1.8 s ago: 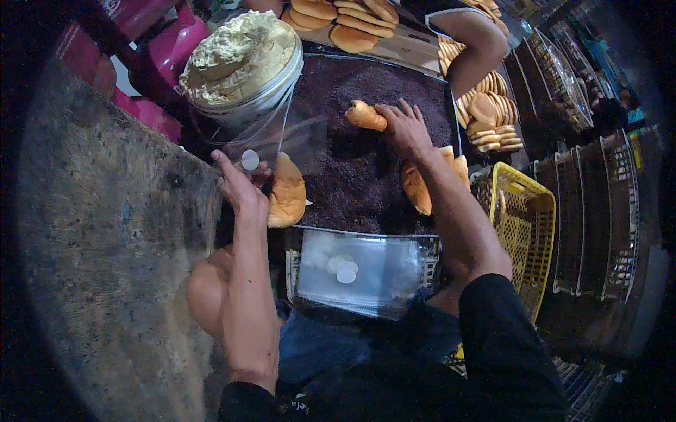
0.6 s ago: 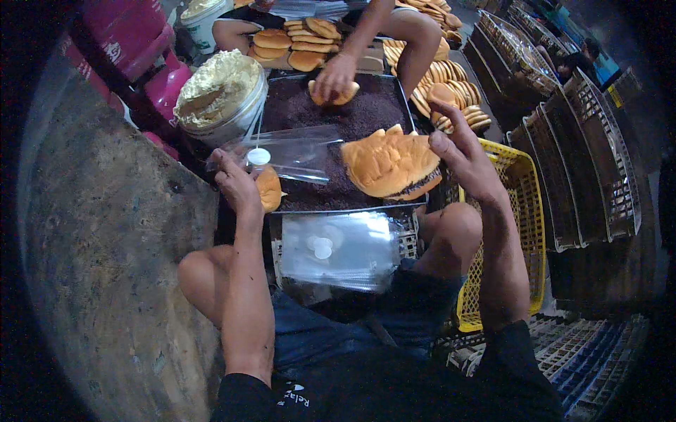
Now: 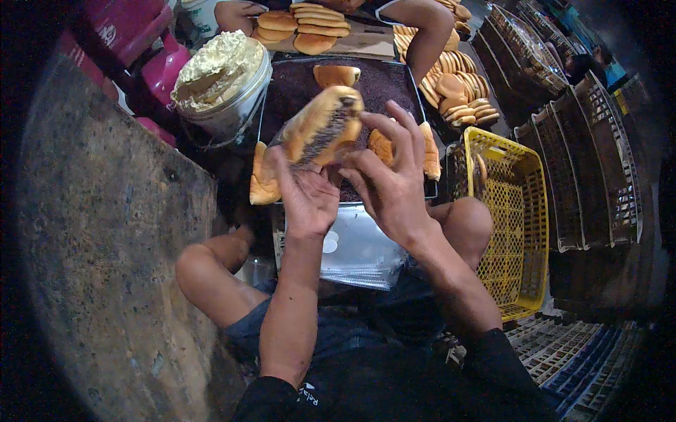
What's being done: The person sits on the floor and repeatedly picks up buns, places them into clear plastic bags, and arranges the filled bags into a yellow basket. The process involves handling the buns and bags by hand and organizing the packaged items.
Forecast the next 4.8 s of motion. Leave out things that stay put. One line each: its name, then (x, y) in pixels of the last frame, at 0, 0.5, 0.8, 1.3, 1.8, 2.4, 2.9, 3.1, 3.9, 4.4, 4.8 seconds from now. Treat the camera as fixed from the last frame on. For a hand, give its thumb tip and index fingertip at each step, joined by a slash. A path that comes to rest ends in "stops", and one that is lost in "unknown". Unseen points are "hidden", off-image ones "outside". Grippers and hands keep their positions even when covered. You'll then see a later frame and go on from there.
filled golden bun: (320, 129) (319, 161) (319, 168) (328, 158) (446, 129) (489, 172) stops
filled golden bun: (336, 76) (336, 76) (336, 76) (336, 76) (336, 76) (336, 76) (336, 76) (336, 76) (346, 86) (357, 134) (358, 149)
clear plastic bag: (315, 135) (323, 161) (322, 171) (331, 160) (446, 129) (489, 172) stops
clear plastic bag: hidden hidden hidden hidden hidden (341, 243) (364, 126) (357, 135) (252, 149) (262, 145) (331, 146)
left hand: (284, 149)/(316, 135) (260, 157)/(255, 150) (213, 225)/(219, 220) (309, 179)/(339, 169) (381, 137)/(348, 117) (349, 260)/(329, 264) (325, 151)/(352, 157) (302, 107)/(310, 110) (193, 159)/(210, 153) (199, 150)/(209, 147) (254, 153)/(270, 126)
right hand: (352, 170)/(355, 156) (393, 139)/(413, 115) (342, 182)/(363, 180) (346, 134)/(348, 126) (460, 127)/(467, 111) (486, 141)/(497, 128) (448, 192)/(442, 179) (449, 165)/(436, 173) (360, 100)/(370, 91) (375, 125)/(390, 103) (402, 138)/(408, 112)

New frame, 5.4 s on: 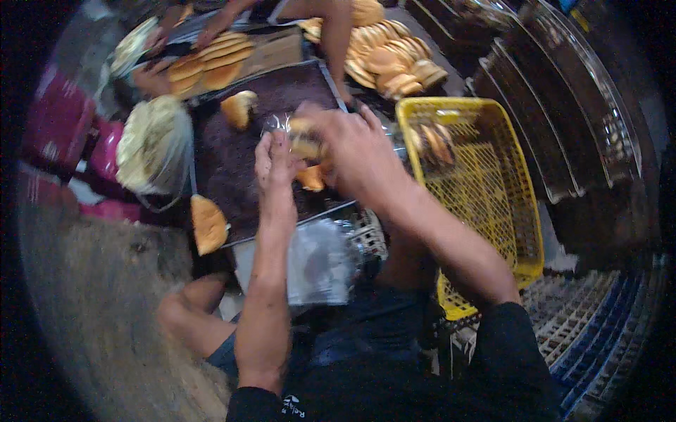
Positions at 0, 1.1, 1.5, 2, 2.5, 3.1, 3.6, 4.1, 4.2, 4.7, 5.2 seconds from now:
filled golden bun: (304, 139) (460, 139) stops
filled golden bun: (239, 109) (239, 109) (217, 107) (236, 111) (256, 119) (263, 173) (254, 180) (215, 193) (243, 164) (455, 145) (473, 137)
clear plastic bag: (296, 137) (460, 139) stops
clear plastic bag: hidden (297, 186) (190, 159) (177, 200) (188, 191) (240, 180) (239, 184) (220, 190) (245, 162) (455, 145) (473, 137)
left hand: (278, 135)/(281, 133) (253, 213)/(277, 211) (151, 177)/(161, 179) (133, 224)/(151, 205) (139, 224)/(156, 207) (173, 215)/(189, 183) (239, 203)/(231, 188) (201, 217)/(227, 183) (222, 189)/(252, 160) (317, 253)/(292, 262) (304, 277)/(294, 289)
right hand: (331, 161)/(315, 116) (336, 228)/(337, 222) (224, 123)/(232, 112) (239, 116)/(239, 102) (269, 132)/(279, 119) (287, 159)/(295, 129) (272, 174)/(290, 133) (244, 206)/(241, 197) (265, 186)/(259, 170) (465, 145)/(486, 137) (424, 119)/(427, 111)

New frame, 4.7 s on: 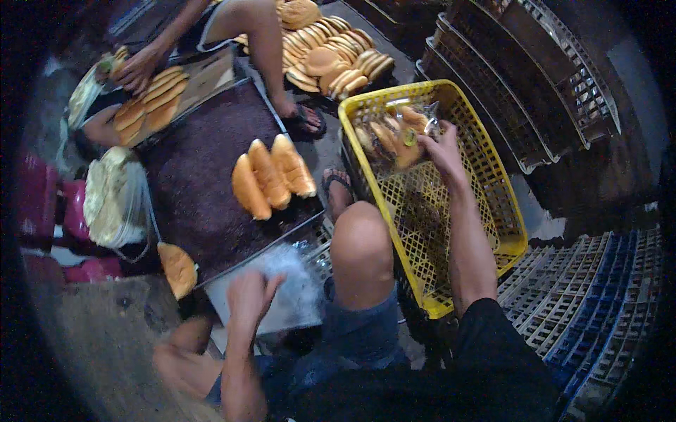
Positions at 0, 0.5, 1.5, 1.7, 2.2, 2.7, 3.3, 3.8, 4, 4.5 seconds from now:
filled golden bun: (410, 135) (429, 123) stops
filled golden bun: hidden (201, 130) (167, 161) (193, 143) (201, 141) (212, 213) (186, 208) (453, 123) (448, 119) (440, 120)
clear plastic bag: (410, 135) (428, 123) stops
clear plastic bag: hidden (269, 291) (165, 228) (140, 222) (150, 213) (176, 238) (185, 211) (452, 122) (448, 119) (438, 121)
clear plastic bag: hidden hidden hidden hidden hidden hidden hidden (266, 293) (268, 288) (241, 267)
left hand: (282, 278)/(263, 290) (277, 303)/(271, 315) (138, 251)/(152, 248) (124, 249)/(140, 236) (128, 255)/(142, 240) (142, 266)/(154, 240) (181, 229)/(195, 214) (278, 304)/(261, 313) (282, 302)/(267, 313) (259, 262)/(255, 270)
right hand: (418, 135)/(442, 120) (364, 119)/(369, 107) (172, 180)/(175, 165) (189, 142)/(192, 135) (217, 148)/(208, 130) (216, 186)/(232, 157) (206, 260)/(170, 225) (453, 138)/(468, 123) (447, 125)/(461, 114) (298, 244)/(289, 212)

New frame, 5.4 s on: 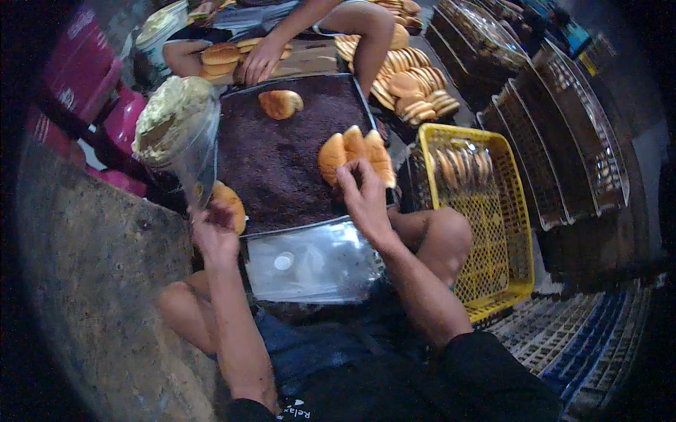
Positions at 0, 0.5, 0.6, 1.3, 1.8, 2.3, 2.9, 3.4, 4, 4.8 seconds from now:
filled golden bun: (280, 103) (284, 105) (283, 107) (317, 131) (313, 165) (355, 130) (499, 169) stops
filled golden bun: (332, 158) (332, 158) (332, 158) (332, 158) (332, 158) (332, 158) (332, 158) (332, 158) (338, 155) (392, 172)
clear plastic bag: (196, 164) (232, 176) (230, 174) (224, 183) (296, 169) (360, 128) (452, 154) (498, 172) stops
clear plastic bag: hidden hidden hidden hidden hidden hidden (316, 262) (349, 179) (226, 180) (277, 167)
left hand: (192, 202)/(208, 194) (183, 201)/(204, 198) (181, 200)/(203, 199) (169, 195)/(181, 190) (250, 185)/(263, 171) (357, 134)/(347, 140) (327, 272)/(313, 282) (290, 180)/(306, 184) (193, 210)/(215, 200) (217, 186)/(240, 174)
right hand: (340, 169)/(345, 174) (286, 108)/(285, 94) (286, 108)/(290, 105) (325, 123)/(344, 109) (327, 159)/(348, 132) (391, 162)/(398, 113) (447, 137)/(449, 130) (395, 206)/(393, 207) (346, 169)/(365, 161) (436, 157)/(431, 136)

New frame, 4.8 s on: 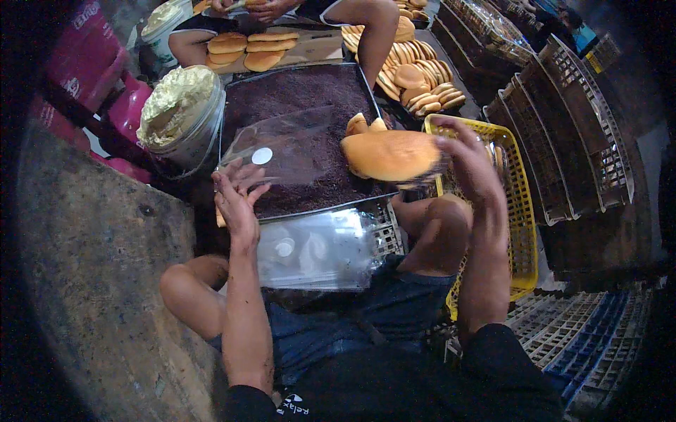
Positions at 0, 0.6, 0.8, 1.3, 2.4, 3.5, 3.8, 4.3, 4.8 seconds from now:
filled golden bun: (391, 155) (316, 156) (312, 135) (451, 189) hidden hidden hidden hidden hidden
filled golden bun: hidden (291, 93) (291, 93) (291, 93) (291, 93) (276, 96) (280, 98) (317, 106) (293, 151)
clear plastic bag: (277, 153) (296, 163) (308, 141) (457, 187) hidden hidden hidden hidden hidden
clear plastic bag: hidden hidden hidden (325, 246) (278, 185) (196, 146) (194, 153) (210, 156) (277, 155)
left hand: (216, 171)/(240, 160) (271, 169)/(284, 157) (290, 143)/(302, 134) (334, 262)/(312, 271) (318, 258)/(339, 262) (164, 173)/(182, 173) (162, 182)/(177, 179) (170, 180)/(187, 176) (262, 166)/(275, 158)
right hand: (435, 141)/(430, 120) (355, 157)/(369, 129) (340, 162)/(343, 109) (446, 194)/(468, 182) (313, 186)/(330, 177) (271, 92)/(273, 76) (274, 100)/(278, 88) (329, 104)/(351, 91) (312, 142)/(333, 116)

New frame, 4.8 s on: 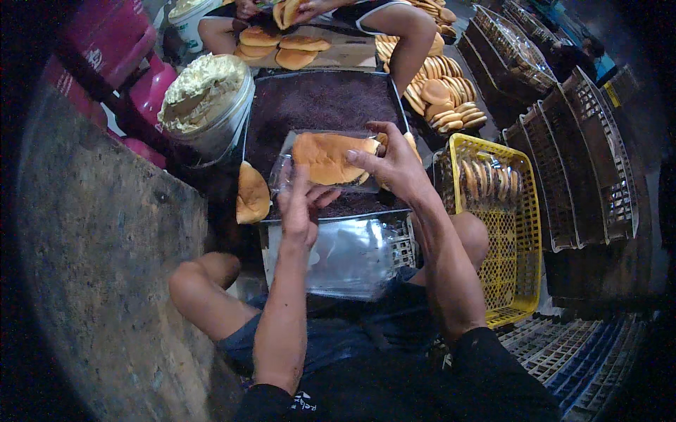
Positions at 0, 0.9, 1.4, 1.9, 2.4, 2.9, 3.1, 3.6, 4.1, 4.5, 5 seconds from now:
filled golden bun: (333, 157) (467, 209) (480, 211) (480, 211) (480, 211) (480, 211) (480, 211) (480, 211) (480, 211) (480, 211) hidden
filled golden bun: (388, 155) (388, 155) (388, 155) (388, 155) (387, 148) (382, 161) (362, 172) (404, 137) (479, 212) stops
filled golden bun: hidden hidden hidden hidden (315, 95) (315, 95) (315, 95) (315, 95) (315, 95) (315, 95) (297, 90)
clear plastic bag: (322, 160) (467, 209) (480, 211) (480, 211) (480, 211) (480, 211) (480, 211) (480, 211) (480, 211) (480, 211) hidden
clear plastic bag: hidden (323, 255) (357, 193) (282, 168) (276, 176) (319, 159) (349, 168) (400, 135) (479, 212) stops
clear plastic bag: hidden hidden hidden hidden hidden hidden hidden hidden (328, 253) (364, 171) (241, 132)
left hand: (296, 167)/(306, 159) (336, 269)/(316, 274) (342, 205)/(359, 217) (232, 183)/(253, 180) (225, 185)/(245, 180) (246, 160)/(264, 149) (298, 168)/(318, 155) (390, 151)/(389, 152) (344, 267)/(324, 272) (338, 183)/(368, 194) (201, 139)/(212, 145)
right hand: (353, 151)/(373, 126) (469, 206)/(485, 201) (411, 217)/(407, 217) (398, 169)/(412, 158) (385, 158)/(403, 154) (430, 143)/(412, 129) (403, 160)/(399, 147) (420, 159)/(432, 130) (477, 188)/(490, 187) (414, 190)/(413, 190) (297, 98)/(304, 87)

